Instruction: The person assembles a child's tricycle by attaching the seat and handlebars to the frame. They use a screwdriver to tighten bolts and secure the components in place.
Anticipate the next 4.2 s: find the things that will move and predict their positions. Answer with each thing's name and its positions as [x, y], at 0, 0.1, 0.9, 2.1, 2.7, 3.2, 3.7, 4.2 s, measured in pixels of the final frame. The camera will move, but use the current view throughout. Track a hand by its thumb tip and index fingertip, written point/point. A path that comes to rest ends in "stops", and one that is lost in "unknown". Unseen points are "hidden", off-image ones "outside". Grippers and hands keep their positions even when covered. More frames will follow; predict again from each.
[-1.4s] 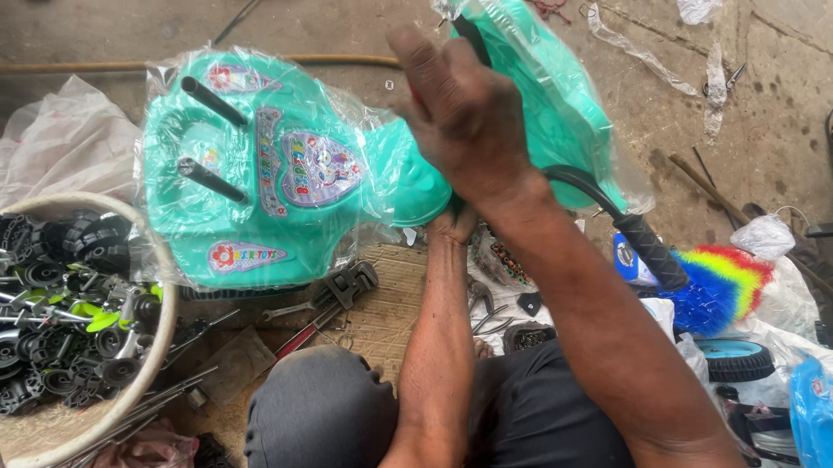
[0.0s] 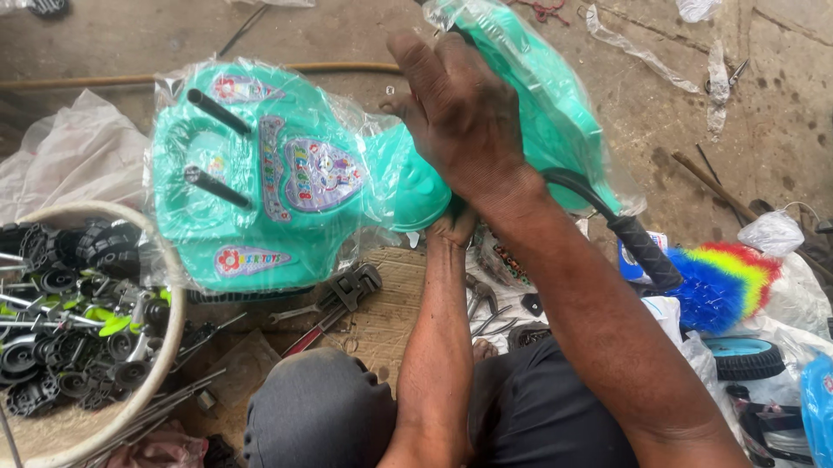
teal plastic-wrapped tricycle: [364, 173] [364, 173] [365, 176] [374, 195] [369, 180] [378, 187] [346, 207] [346, 207]
red-handled screwdriver: [416, 100] [416, 99] [411, 95] [447, 141] [416, 113] [484, 188] [531, 239] [565, 276]
left hand: [430, 166]/[453, 143] [430, 166]/[451, 143] [430, 169]/[452, 147] [435, 181]/[449, 161] [423, 181]/[437, 157] [437, 191]/[451, 174] [463, 246]/[471, 238] [489, 292]/[488, 279]
right hand: [400, 97]/[394, 44] [399, 103]/[389, 45] [394, 102]/[402, 57] [448, 148]/[432, 79] [404, 121]/[401, 57] [430, 115]/[461, 57] [528, 296]/[533, 272] [565, 279]/[578, 258]

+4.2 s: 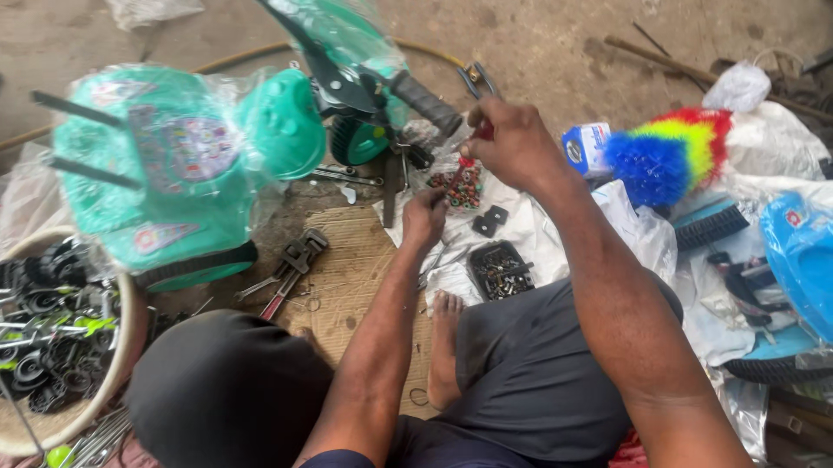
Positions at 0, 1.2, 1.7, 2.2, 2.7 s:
teal plastic-wrapped tricycle: [241, 140] [197, 132] [203, 113] [269, 82] [306, 122]
red-handled screwdriver: [474, 146] [439, 184] stops
left hand: [447, 200]/[445, 191] outside [30, 116]/[63, 127] [273, 70]/[296, 92] [337, 82]/[352, 99]
right hand: [469, 147]/[477, 124] [362, 83]/[357, 79] outside [329, 90]/[325, 65] [371, 146]/[363, 110]

